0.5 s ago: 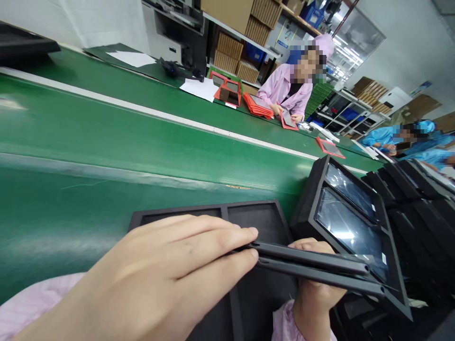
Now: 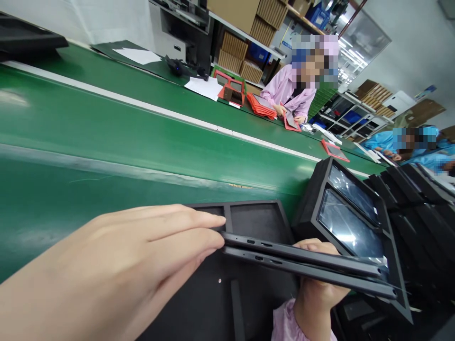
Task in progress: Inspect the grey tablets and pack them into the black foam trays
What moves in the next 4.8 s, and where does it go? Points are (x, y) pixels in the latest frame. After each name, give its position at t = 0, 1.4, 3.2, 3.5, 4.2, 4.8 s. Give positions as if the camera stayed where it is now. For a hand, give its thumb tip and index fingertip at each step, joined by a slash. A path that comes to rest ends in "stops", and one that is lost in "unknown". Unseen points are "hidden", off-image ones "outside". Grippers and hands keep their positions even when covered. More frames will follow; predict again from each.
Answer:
grey tablet in clear film: (302, 255) (282, 253) (272, 257) (267, 253) (271, 234) (272, 251)
grey tablet in clear film: (309, 272) (292, 255) (281, 259) (276, 257) (289, 244) (291, 258)
left hand: (185, 238)/(226, 245) (282, 252)/(293, 219) (259, 273)/(281, 210) (249, 272)/(279, 222) (272, 232)/(259, 181) (232, 278)/(222, 230)

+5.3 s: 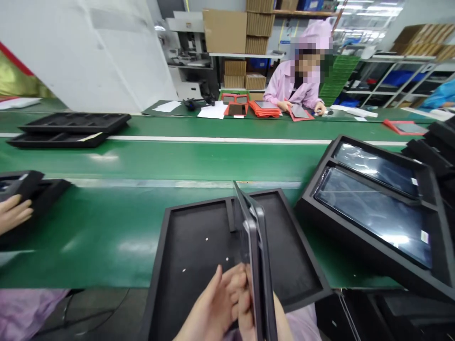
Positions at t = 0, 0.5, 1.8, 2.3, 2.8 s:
grey tablet in clear film: (248, 270) hidden (212, 282) (211, 295) (153, 286)
grey tablet in clear film: (264, 265) (258, 275) (262, 300) (274, 300) (279, 215)
left hand: (222, 261)/(242, 269) (242, 271)/(231, 254) outside/(239, 309) (224, 323)/(215, 298) (144, 314)/(131, 293)

